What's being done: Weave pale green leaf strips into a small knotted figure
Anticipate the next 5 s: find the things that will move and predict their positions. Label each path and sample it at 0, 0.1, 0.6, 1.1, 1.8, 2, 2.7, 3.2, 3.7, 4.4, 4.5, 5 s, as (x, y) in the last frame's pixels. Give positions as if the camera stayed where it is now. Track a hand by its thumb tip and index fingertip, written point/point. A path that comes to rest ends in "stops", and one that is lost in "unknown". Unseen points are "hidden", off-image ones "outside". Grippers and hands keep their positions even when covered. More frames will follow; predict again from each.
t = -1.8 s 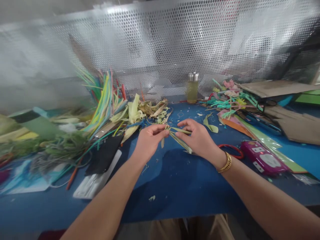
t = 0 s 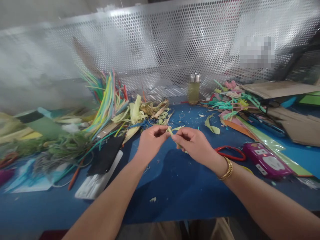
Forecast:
knotted pale green leaf strips: (170, 131) (171, 131) (172, 132) (175, 134) (175, 134) (175, 134) (175, 133) (177, 136) (181, 139) (185, 153) (184, 151) (173, 129)
left hand: (171, 133)/(170, 130) (171, 133)/(171, 130) (173, 135)/(171, 130) (174, 137)/(173, 136) (174, 136)/(175, 133) (174, 137)/(175, 134) (174, 136)/(171, 133) (179, 140)/(176, 137) (181, 142)/(180, 139) (186, 159)/(186, 153) (186, 158)/(184, 152) (174, 133)/(171, 126)
right hand: (173, 137)/(178, 144) (174, 138)/(179, 146) (175, 137)/(177, 142) (179, 137)/(181, 141) (180, 136)/(180, 137) (179, 136)/(179, 137) (181, 135)/(178, 136) (177, 131)/(179, 136) (180, 126)/(184, 133) (198, 112)/(200, 120) (201, 110)/(203, 119) (177, 132)/(185, 139)

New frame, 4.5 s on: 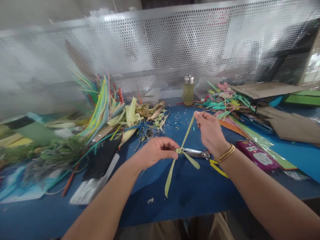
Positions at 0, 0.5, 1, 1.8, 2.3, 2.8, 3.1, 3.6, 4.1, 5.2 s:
knotted pale green leaf strips: (179, 151) (168, 130) (166, 130) (175, 137) (176, 134) (177, 133) (176, 133) (171, 131) (169, 134) (173, 137)
left hand: (181, 157)/(180, 152) (170, 134)/(167, 128) (168, 132)/(164, 128) (170, 139)/(167, 131) (171, 138)/(163, 137) (164, 135)/(156, 135) (160, 133)/(153, 135) (169, 134)/(172, 132) (172, 138)/(169, 133) (173, 138)/(171, 138)
right hand: (195, 111)/(197, 119) (172, 133)/(181, 140) (167, 147)/(172, 152) (170, 142)/(170, 138) (175, 138)/(177, 139) (177, 135)/(178, 136) (175, 134)/(177, 136) (172, 132)/(171, 129) (174, 135)/(173, 136) (175, 131)/(174, 133)

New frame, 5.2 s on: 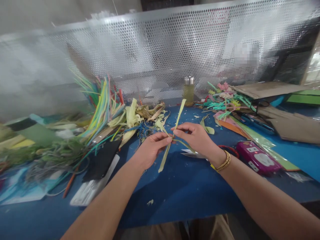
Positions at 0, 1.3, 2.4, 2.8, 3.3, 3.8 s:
left hand: (173, 139)/(171, 139) (177, 141)/(178, 145) (172, 136)/(169, 129) (172, 138)/(171, 136) (169, 140)/(168, 140) (173, 140)/(168, 134)
right hand: (174, 132)/(174, 134) (172, 135)/(177, 139) (168, 142)/(175, 143) (175, 138)/(175, 141) (175, 137)/(178, 142) (175, 136)/(179, 140)

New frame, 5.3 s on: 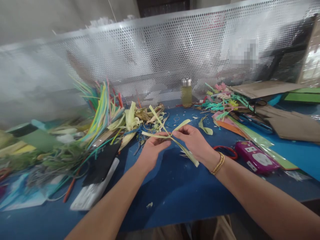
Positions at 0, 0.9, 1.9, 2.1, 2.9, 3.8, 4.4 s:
knotted pale green leaf strips: (170, 137) (174, 144) (174, 146) (175, 148) (177, 140) (177, 146) (171, 137)
left hand: (172, 143)/(169, 135) (175, 143)/(174, 147) (177, 145)/(174, 148) (179, 149)/(174, 150) (177, 145)/(174, 138) (176, 146)/(176, 149) (171, 140)/(169, 136)
right hand: (172, 132)/(176, 135) (176, 127)/(181, 119) (173, 130)/(177, 135) (173, 131)/(178, 135) (173, 132)/(177, 137) (173, 133)/(175, 143) (179, 129)/(183, 137)

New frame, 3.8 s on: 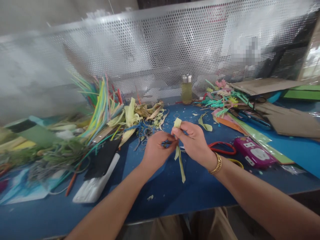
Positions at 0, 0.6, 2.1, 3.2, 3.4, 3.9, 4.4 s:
knotted pale green leaf strips: (177, 141) (171, 132) (174, 152) (174, 152) (174, 152) (174, 152) (171, 154)
left hand: (176, 142)/(176, 144) (171, 135)/(169, 132) (140, 176)/(145, 172) (143, 173)/(147, 171) (144, 173)/(147, 171) (150, 173)/(154, 169) (171, 158)/(171, 154)
right hand: (173, 128)/(175, 138) (179, 125)/(183, 132) (187, 159)/(187, 157) (185, 158)/(185, 156) (186, 157)/(185, 156) (184, 158)/(184, 157) (182, 158)/(182, 159)

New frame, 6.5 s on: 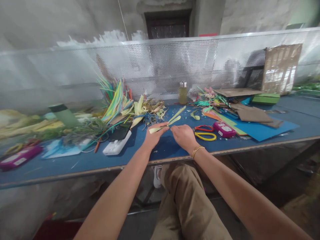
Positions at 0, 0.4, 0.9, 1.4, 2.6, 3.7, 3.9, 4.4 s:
knotted pale green leaf strips: (168, 125) (166, 127) (165, 127) (163, 124) (161, 119) (176, 114) (167, 115) (165, 118)
left hand: (168, 127)/(168, 125) (167, 127)/(167, 126) (167, 129)/(166, 129) (164, 125)/(163, 123) (161, 125)/(161, 119) (160, 122)/(157, 114) (163, 120)/(161, 109) (165, 122)/(163, 115)
right hand: (172, 130)/(174, 133) (170, 132)/(172, 135) (167, 129)/(164, 133) (166, 126)/(163, 124) (164, 123)/(166, 121) (173, 116)/(176, 115) (168, 122)/(170, 121) (169, 121)/(170, 122)

